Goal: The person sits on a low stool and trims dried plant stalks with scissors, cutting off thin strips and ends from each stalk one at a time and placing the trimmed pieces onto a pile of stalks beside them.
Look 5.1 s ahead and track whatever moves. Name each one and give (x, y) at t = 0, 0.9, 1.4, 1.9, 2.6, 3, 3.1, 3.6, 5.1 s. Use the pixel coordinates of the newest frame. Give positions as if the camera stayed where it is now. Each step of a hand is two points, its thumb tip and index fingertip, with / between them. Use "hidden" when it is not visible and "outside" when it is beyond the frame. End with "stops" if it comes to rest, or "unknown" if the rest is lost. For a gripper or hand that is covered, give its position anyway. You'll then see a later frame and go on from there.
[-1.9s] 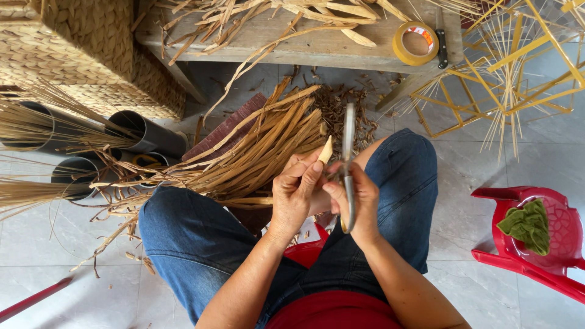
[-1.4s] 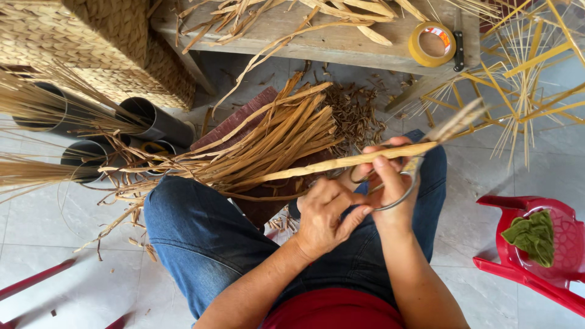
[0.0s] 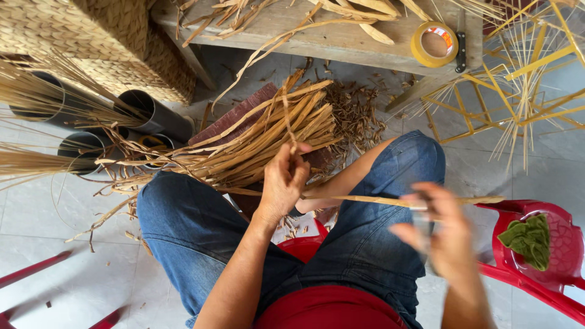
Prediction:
metal scissors: (422, 224) (382, 187) (360, 157) outside (359, 173) (353, 143) (351, 143) (314, 176) (327, 179)
long dried stalk: (343, 197) (351, 212) (264, 104) hidden hidden hidden hidden hidden hidden
pair of dried stalks: hidden hidden hidden hidden (315, 159) (319, 165) (316, 167) (302, 171) (306, 192)
left hand: (302, 165)/(305, 152) (310, 156)/(314, 154) (223, 143)/(235, 132) (305, 194)/(305, 184) (305, 183)/(298, 186) (308, 185)/(304, 187) (308, 188)/(304, 179) (296, 149)/(302, 153) (311, 158)/(313, 157)
right hand: (403, 228)/(426, 192) (364, 205)/(373, 184) (371, 154)/(367, 135) (364, 11)/(369, 1) (348, 176)/(352, 167) (332, 152)/(339, 143) (326, 150)/(335, 144) (302, 187)/(304, 171) (310, 194)/(323, 169)

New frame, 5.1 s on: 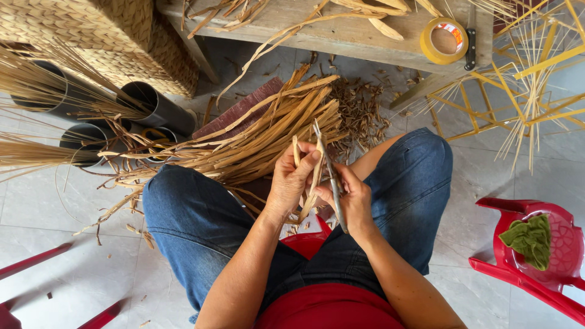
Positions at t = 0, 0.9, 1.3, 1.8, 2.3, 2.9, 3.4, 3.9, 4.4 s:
metal scissors: (331, 175) (363, 169) (356, 170) (361, 162) (368, 157) (340, 176) (359, 173) (382, 172) (433, 211)
pair of dried stalks: (311, 187) (323, 191) (327, 174) (330, 181) (329, 172) (316, 180) (314, 180) (345, 177) (351, 201)
left hand: (316, 153)/(318, 152) (324, 155)/(334, 158) (344, 180)/(321, 138) (336, 204)/(349, 169) (333, 169)/(335, 164) (320, 162)/(327, 156) (321, 162)/(331, 156) (345, 183)/(341, 167) (296, 152)/(313, 146)
right hand: (314, 190)/(327, 165) (331, 183)/(344, 165) (332, 184)/(341, 165) (337, 181)/(342, 157) (342, 170)/(354, 150) (323, 194)/(334, 165) (337, 185)/(342, 174) (355, 176)/(364, 163) (401, 214)/(409, 194)

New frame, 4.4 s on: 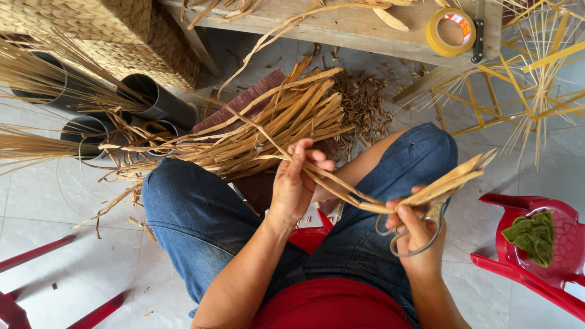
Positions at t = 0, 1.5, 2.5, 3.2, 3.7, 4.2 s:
metal scissors: (435, 207) (416, 198) (490, 142) (300, 180) outside hidden
pair of dried stalks: (352, 196) (301, 223) (293, 231) (271, 152) (251, 45) hidden
left hand: (297, 146)/(314, 140) (361, 174)/(350, 175) (348, 183)/(346, 177) (235, 120)/(259, 126) (176, 108)/(175, 88) (271, 125)/(269, 115)
right hand: (402, 209)/(411, 190) (400, 219)/(409, 193) (459, 135)/(486, 127) (292, 202)/(301, 168) (349, 49)/(347, 8) unknown

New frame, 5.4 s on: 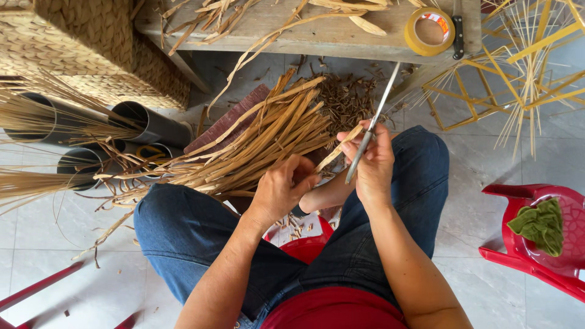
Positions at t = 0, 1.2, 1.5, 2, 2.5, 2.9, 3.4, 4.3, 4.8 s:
metal scissors: (370, 131) (338, 181) (337, 182) (353, 185) (362, 192) (372, 190) (495, 186) (448, 207) (366, 197)
long dried stalk: (324, 163) (318, 186) (321, 186) (335, 194) (340, 205) (348, 208) (385, 217) (378, 253) (359, 248)
left hand: (316, 179)/(309, 168) (319, 162)/(320, 159) (323, 163)/(323, 162) (339, 166)/(339, 168) (351, 180)/(352, 177) (359, 191)/(357, 186) (335, 192)/(354, 195) (307, 179)/(308, 161) (336, 185)/(339, 174)
right hand: (345, 143)/(362, 125) (318, 213)/(341, 166) (316, 210)/(342, 165) (335, 205)/(351, 176) (344, 208)/(353, 186) (347, 205)/(356, 185) (466, 196)/(470, 178) (440, 226)/(442, 192) (364, 230)/(372, 190)

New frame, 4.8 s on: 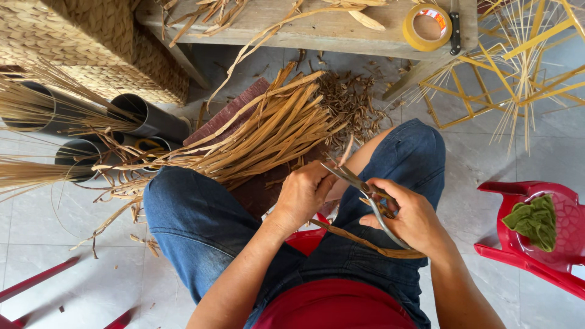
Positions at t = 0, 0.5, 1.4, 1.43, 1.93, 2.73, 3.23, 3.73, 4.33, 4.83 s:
metal scissors: (364, 190) (410, 184) (327, 242) (330, 244) (392, 105) (368, 117) (362, 144) (379, 142) (352, 163) (342, 177)
long dried stalk: (356, 239) (370, 279) (246, 181) (242, 184) (274, 48) hidden hidden hidden hidden hidden
long dried stalk: hidden hidden hidden hidden hidden hidden hidden (325, 172) (313, 176) (324, 183)
left hand: (335, 177)/(337, 167) (325, 174)/(329, 166) (133, 131)/(150, 122) (128, 133)/(145, 124) (111, 141)/(103, 125) (295, 154)/(293, 150) (294, 159)/(289, 151) (309, 186)/(309, 172) (315, 155)/(318, 148) (328, 159)/(330, 160)
right hand: (362, 223)/(370, 183) (404, 202)/(404, 182) (337, 253)/(332, 234) (337, 256)/(331, 236) (385, 111)/(401, 87) (355, 126)/(360, 113) (348, 146)/(352, 137) (353, 148)/(364, 137) (326, 183)/(342, 151) (322, 197)/(340, 165)

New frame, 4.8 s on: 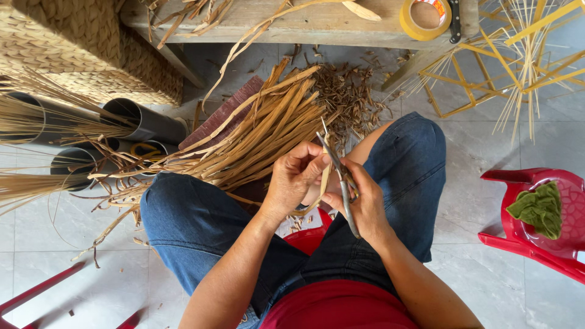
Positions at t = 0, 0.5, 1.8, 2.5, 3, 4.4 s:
metal scissors: (341, 175) (369, 175) (405, 202) (379, 186) (391, 192) (371, 20)
long dried stalk: (324, 183) (339, 188) (339, 253) (317, 263) (323, 257) hidden
left hand: (326, 159)/(329, 159) (349, 174)/(350, 170) (277, 149)/(277, 130) (316, 182)/(326, 167) (288, 155)/(295, 151) (297, 164)/(293, 157)
right hand: (322, 196)/(339, 163) (343, 196)/(349, 176) (400, 217)/(404, 192) (380, 212)/(375, 179) (380, 216)/(380, 192) (347, 21)/outside

